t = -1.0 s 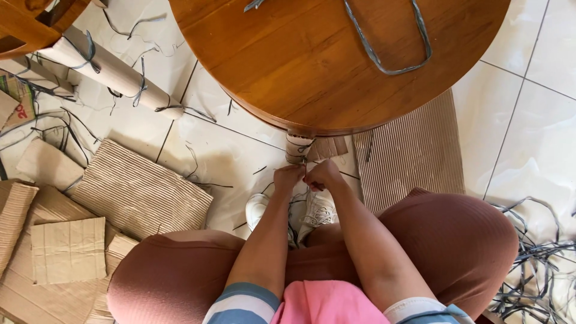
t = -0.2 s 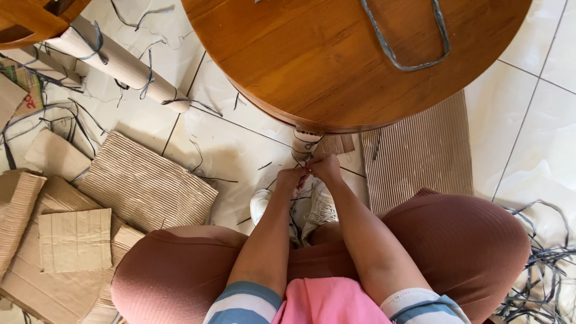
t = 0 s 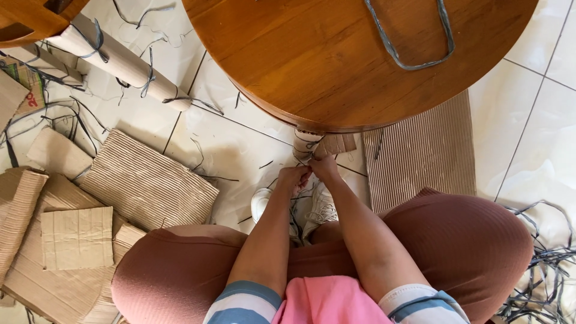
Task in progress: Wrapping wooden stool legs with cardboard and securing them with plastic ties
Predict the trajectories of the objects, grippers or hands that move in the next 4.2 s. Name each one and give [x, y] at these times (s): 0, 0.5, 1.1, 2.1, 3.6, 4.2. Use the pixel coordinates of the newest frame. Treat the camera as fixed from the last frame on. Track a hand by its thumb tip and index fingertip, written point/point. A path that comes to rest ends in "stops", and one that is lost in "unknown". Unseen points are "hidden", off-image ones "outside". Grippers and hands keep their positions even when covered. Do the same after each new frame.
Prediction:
left hand: [309, 168]/[306, 173] [295, 169]/[297, 171] [304, 175]/[306, 174] [304, 163]/[302, 164] stops
right hand: [310, 162]/[313, 165] [316, 168]/[318, 169] [312, 159]/[319, 161] [309, 179]/[318, 184] [309, 162]/[309, 165] [312, 166]/[311, 151]

